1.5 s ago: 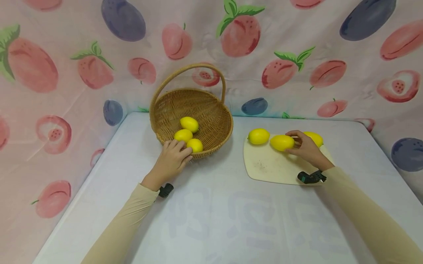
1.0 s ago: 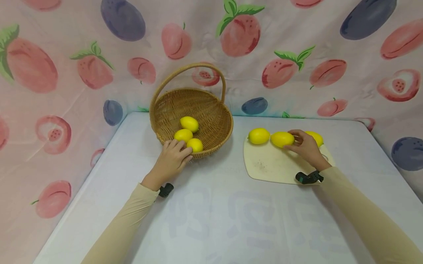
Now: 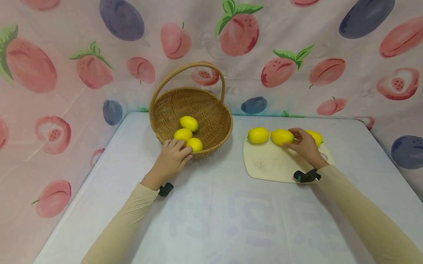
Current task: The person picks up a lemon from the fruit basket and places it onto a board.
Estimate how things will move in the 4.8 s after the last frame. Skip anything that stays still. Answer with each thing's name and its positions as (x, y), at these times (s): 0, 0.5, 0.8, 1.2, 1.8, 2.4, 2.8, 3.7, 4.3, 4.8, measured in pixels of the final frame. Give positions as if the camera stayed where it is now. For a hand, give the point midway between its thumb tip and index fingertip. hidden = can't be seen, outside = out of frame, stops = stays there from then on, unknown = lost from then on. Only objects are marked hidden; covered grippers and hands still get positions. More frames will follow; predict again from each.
right hand: (287, 137) (286, 136) (287, 136) (289, 134) (282, 118) (240, 109) (209, 107) (189, 124) (190, 122) (195, 139)

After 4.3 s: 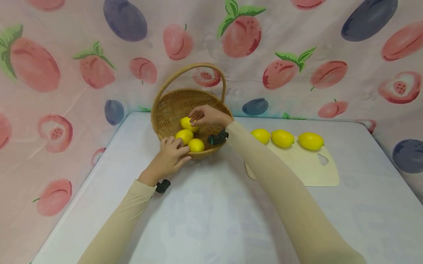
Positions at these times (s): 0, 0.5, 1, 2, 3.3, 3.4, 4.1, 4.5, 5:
yellow lemon: (196, 145) (196, 145) (196, 145) (199, 147) (202, 143) (202, 143) (200, 139) (195, 121) (198, 111)
right hand: (191, 122) (196, 140) (197, 143) (201, 145) (202, 139) (202, 139) (201, 136) (198, 119) (202, 109)

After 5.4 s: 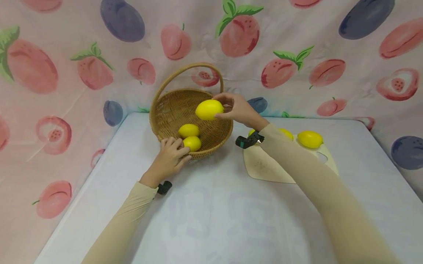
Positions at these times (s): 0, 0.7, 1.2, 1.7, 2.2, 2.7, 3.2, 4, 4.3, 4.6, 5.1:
yellow lemon: (210, 110) (260, 123) (292, 137) (305, 150) (308, 156) (308, 154) (304, 151) stops
right hand: (214, 108) (266, 121) (298, 137) (310, 148) (312, 155) (313, 153) (311, 151) (308, 149) (309, 149) (309, 149) (312, 149)

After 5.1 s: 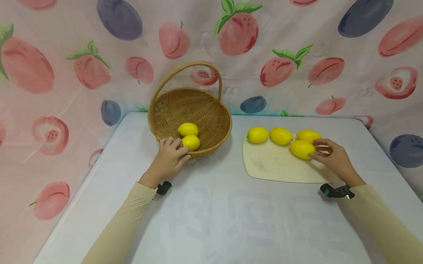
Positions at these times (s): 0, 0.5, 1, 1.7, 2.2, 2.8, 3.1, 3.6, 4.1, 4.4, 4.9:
left hand: (189, 156) (189, 156) (189, 156) (189, 156) (189, 156) (189, 157) (189, 157) (188, 155) (175, 145) (177, 151) (178, 151)
right hand: (311, 148) (316, 143) (304, 134) (258, 113) (220, 112) (193, 121) (189, 131) (189, 136) (189, 136) (190, 137) (191, 143)

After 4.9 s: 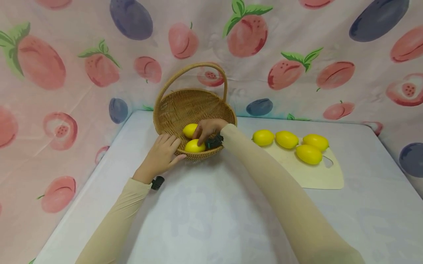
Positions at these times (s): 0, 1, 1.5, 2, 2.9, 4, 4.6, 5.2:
yellow lemon: (195, 147) (194, 146) (190, 135) (193, 123) (207, 111) (260, 120) (293, 128) (294, 138)
right hand: (196, 143) (195, 144) (192, 133) (195, 122) (210, 109) (263, 118) (297, 128) (298, 139)

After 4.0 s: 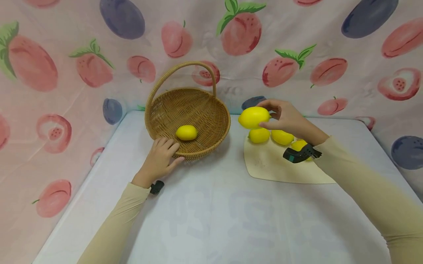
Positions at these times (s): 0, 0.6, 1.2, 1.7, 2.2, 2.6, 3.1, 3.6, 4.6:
yellow lemon: (254, 118) (288, 126) (289, 136) (272, 143) (264, 147) (261, 150) (259, 151) (259, 149) (260, 148)
right hand: (258, 117) (291, 125) (293, 136) (276, 143) (268, 146) (264, 149) (263, 151) (264, 148) (265, 148)

